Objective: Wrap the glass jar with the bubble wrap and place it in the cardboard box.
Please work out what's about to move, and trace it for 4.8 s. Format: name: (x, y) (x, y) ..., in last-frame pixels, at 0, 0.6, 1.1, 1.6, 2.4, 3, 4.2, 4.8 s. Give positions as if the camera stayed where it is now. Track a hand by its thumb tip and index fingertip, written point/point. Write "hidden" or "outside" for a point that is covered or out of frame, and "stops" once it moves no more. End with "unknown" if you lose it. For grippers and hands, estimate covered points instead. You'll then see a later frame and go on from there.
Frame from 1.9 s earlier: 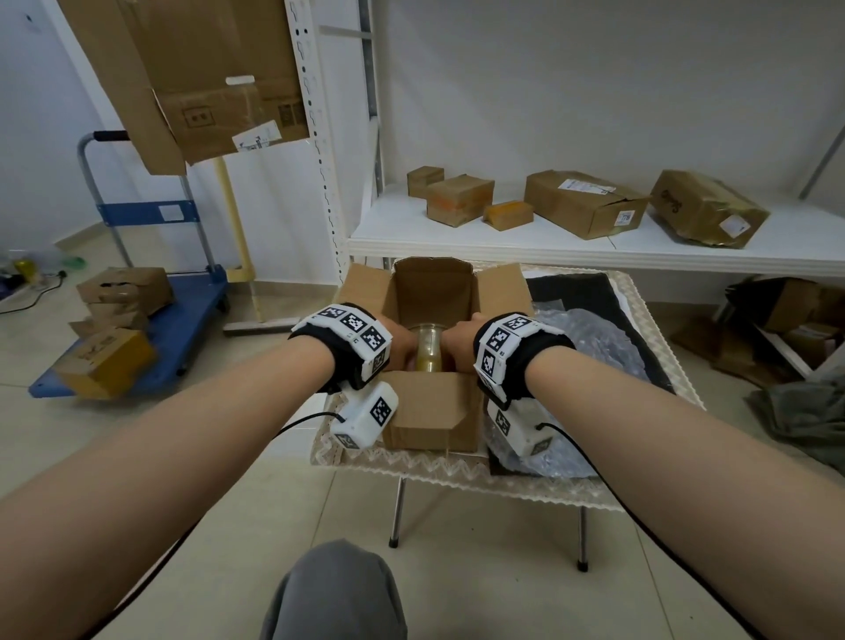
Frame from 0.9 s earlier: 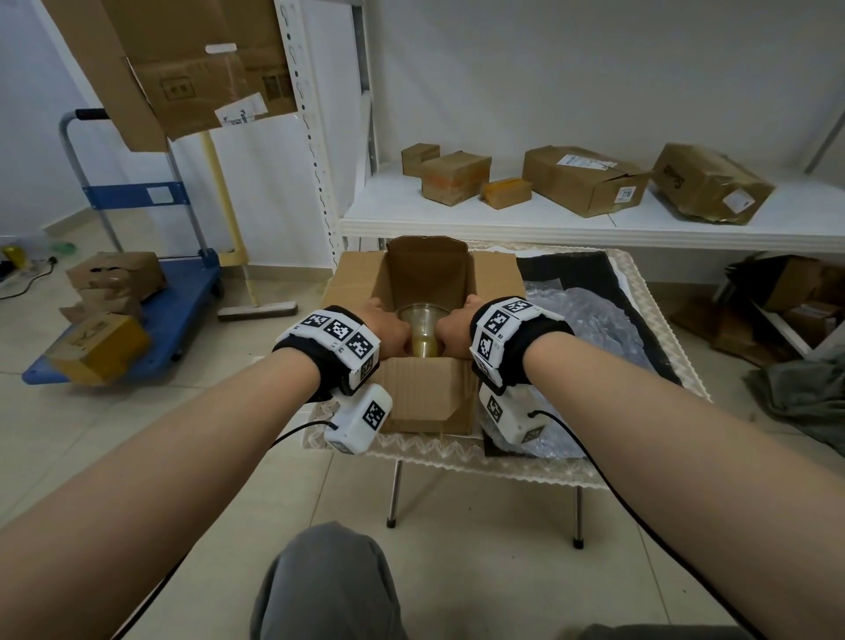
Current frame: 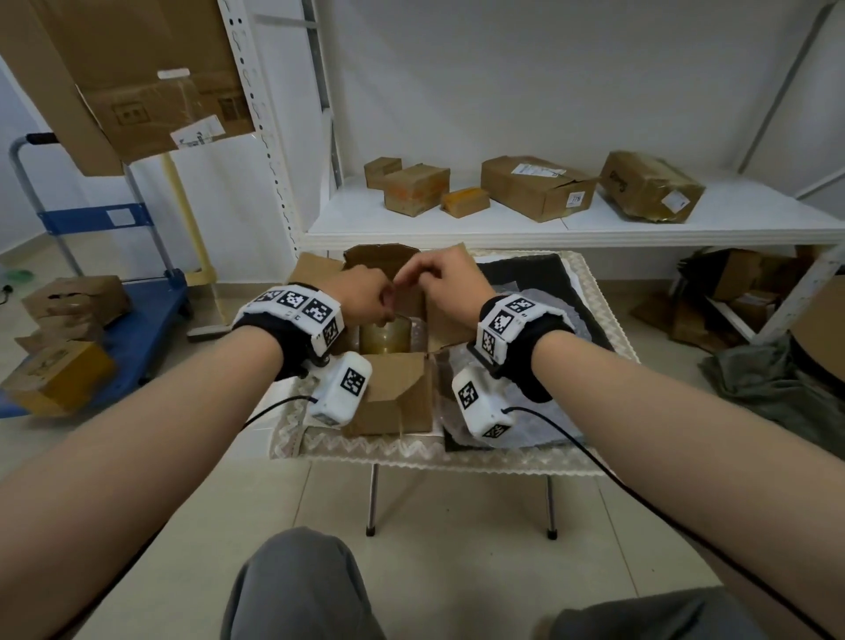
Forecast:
large cloudy bubble wrap sheet: (522, 402) (522, 402) (522, 402) (549, 366) (571, 382) (589, 413) (608, 438) (611, 423)
left hand: (389, 307)/(387, 316) (545, 294)/(516, 308) (547, 374)/(524, 358) (509, 385)/(476, 345) (483, 344)/(475, 347) (489, 354)/(489, 347) (494, 336)/(507, 355) (506, 362)/(506, 371)
right hand: (425, 276)/(398, 284) (553, 295)/(531, 296) (566, 364)/(571, 353) (578, 382)/(582, 374) (600, 382)/(600, 379) (614, 396)/(617, 406) (649, 383)/(632, 382) (654, 369)/(645, 379)

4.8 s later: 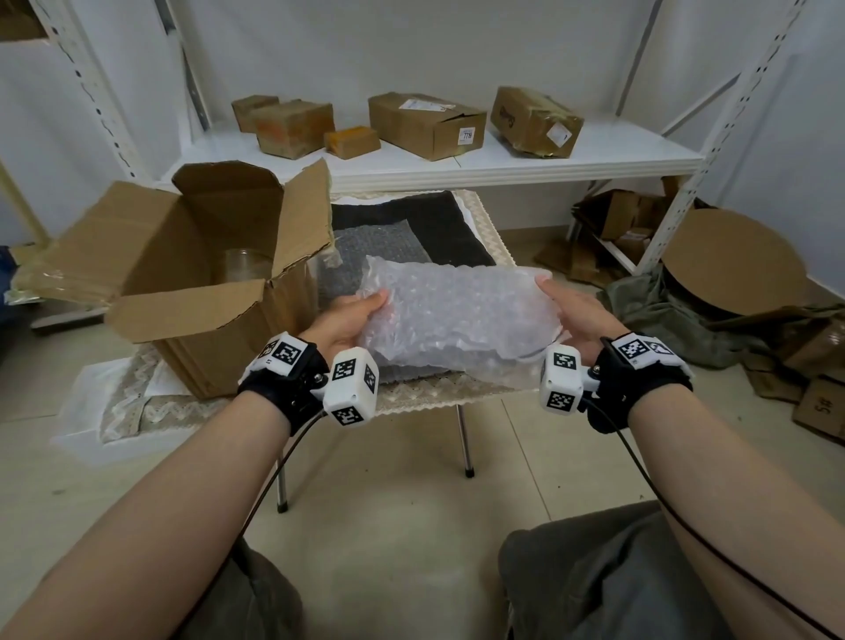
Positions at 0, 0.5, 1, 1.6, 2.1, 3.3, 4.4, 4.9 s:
large cloudy bubble wrap sheet: (459, 314) (449, 309) (454, 308) (452, 319) (461, 297) (466, 298) (469, 282) (484, 274)
left hand: (388, 295)/(390, 305) (378, 283)/(348, 270) (381, 287)/(380, 298) (370, 276)/(370, 291) (398, 308)/(395, 296) (407, 289)/(404, 286) (442, 310)/(444, 304) (447, 321)/(461, 319)
right hand: (534, 283)/(528, 296) (517, 300)/(513, 304) (526, 300)/(520, 304) (510, 311)/(513, 318) (523, 311)/(523, 300) (537, 277)/(533, 280) (489, 270)/(489, 277) (471, 272)/(462, 275)

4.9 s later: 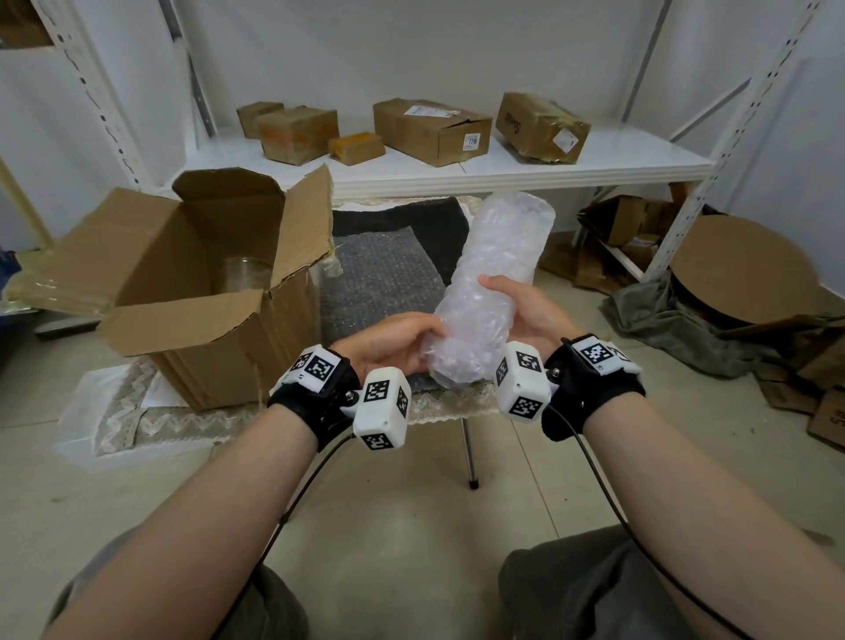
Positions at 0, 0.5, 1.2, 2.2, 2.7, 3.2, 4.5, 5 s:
large cloudy bubble wrap sheet: (490, 284) (482, 263) (438, 124) (264, 214) (253, 242) (255, 246) (271, 284) hidden
left hand: (452, 332)/(466, 330) (461, 331)/(460, 321) (429, 173)/(415, 197) (213, 145)/(212, 149) (232, 198)/(226, 188) (259, 218)/(244, 235) (251, 275)/(252, 270) (246, 252)/(243, 252)
right hand: (477, 282)/(467, 284) (470, 262)/(460, 255) (422, 95)/(418, 125) (254, 187)/(239, 188) (230, 206)/(262, 197) (236, 204)/(248, 192) (230, 252)/(242, 248) (222, 295)/(235, 276)

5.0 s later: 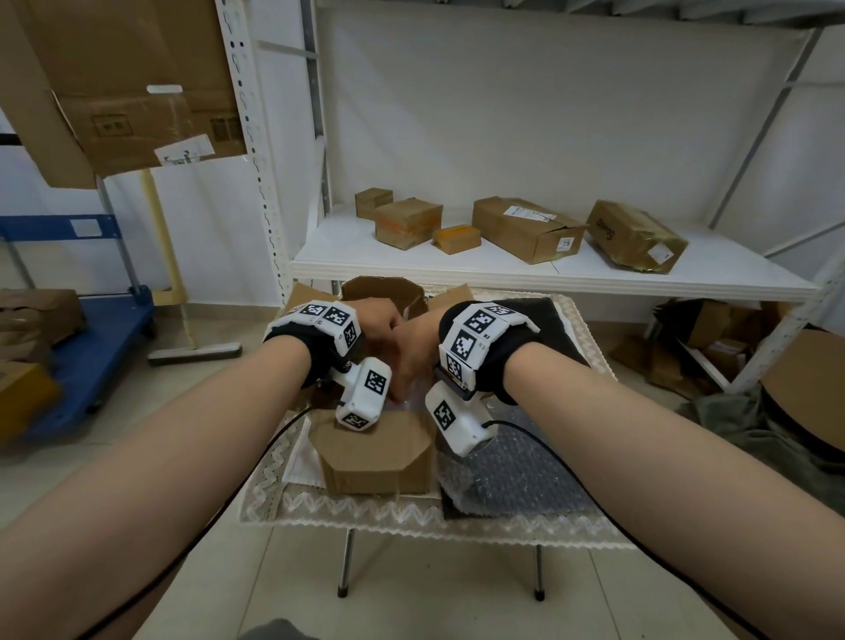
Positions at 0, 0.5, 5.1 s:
left hand: (393, 355)/(391, 355) (408, 366)/(410, 349) unknown
right hand: (390, 408)/(393, 385) (406, 398)/(410, 381) (587, 379)/(585, 384)

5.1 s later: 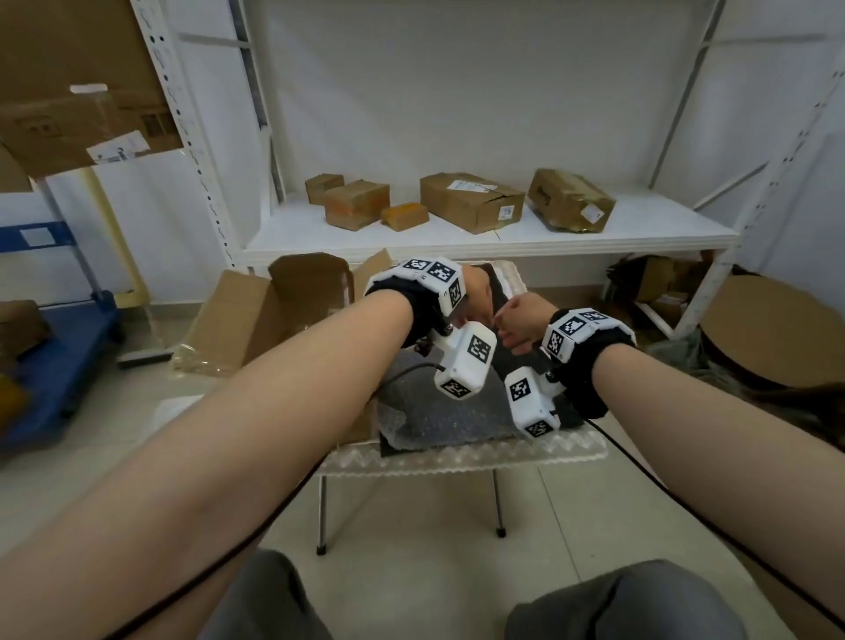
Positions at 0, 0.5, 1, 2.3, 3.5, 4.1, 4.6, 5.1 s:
small clear bubble wrap sheet: (436, 406) (436, 406) (436, 406) (511, 302) (522, 333) (527, 330) (504, 334) (504, 337)
right hand: (496, 323)/(494, 327) (497, 372)/(503, 379) (485, 389)/(490, 387) (571, 279)/(533, 306) (562, 288)/(540, 293) (584, 292)/(555, 305) (545, 319)/(546, 321) (536, 312)/(533, 315)

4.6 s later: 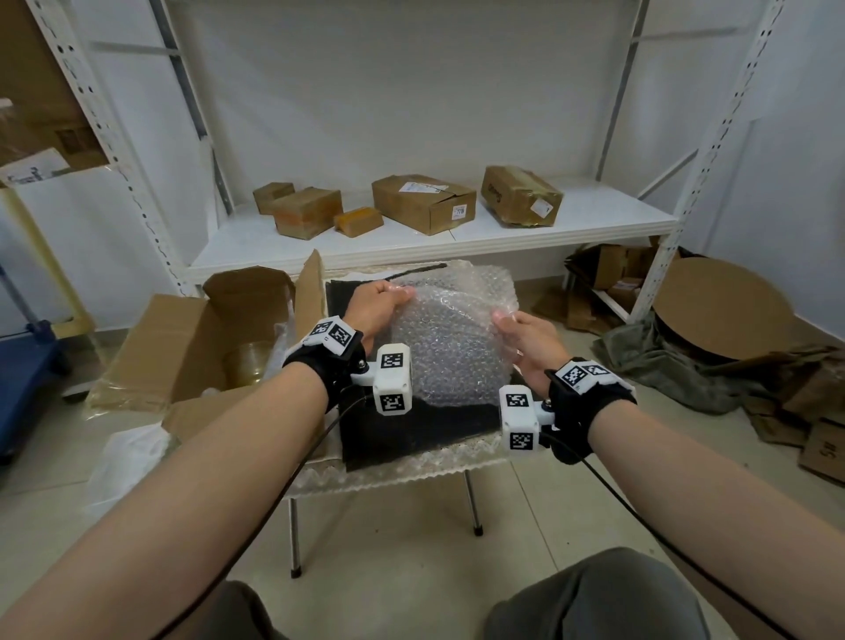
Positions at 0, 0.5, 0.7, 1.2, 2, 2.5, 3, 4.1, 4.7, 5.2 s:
small clear bubble wrap sheet: (452, 337) (452, 339) (446, 333) (445, 347) (452, 354) (452, 350) (465, 314) (258, 284) (243, 298) (253, 313)
left hand: (411, 291)/(405, 298) (395, 271)/(403, 291) (386, 272)/(389, 292) (401, 272)/(398, 293) (417, 335)/(419, 300) (417, 297)/(408, 324) (448, 299)/(431, 273) (225, 286)/(204, 282) (210, 294)/(189, 287) (226, 285)/(205, 297)
right hand: (493, 317)/(493, 320) (481, 312)/(480, 315) (482, 300)/(482, 322) (488, 326)/(481, 330) (485, 360)/(488, 307) (496, 312)/(489, 325) (491, 315)/(501, 296) (312, 264)/(281, 252) (286, 285)/(289, 272) (298, 271)/(290, 263)

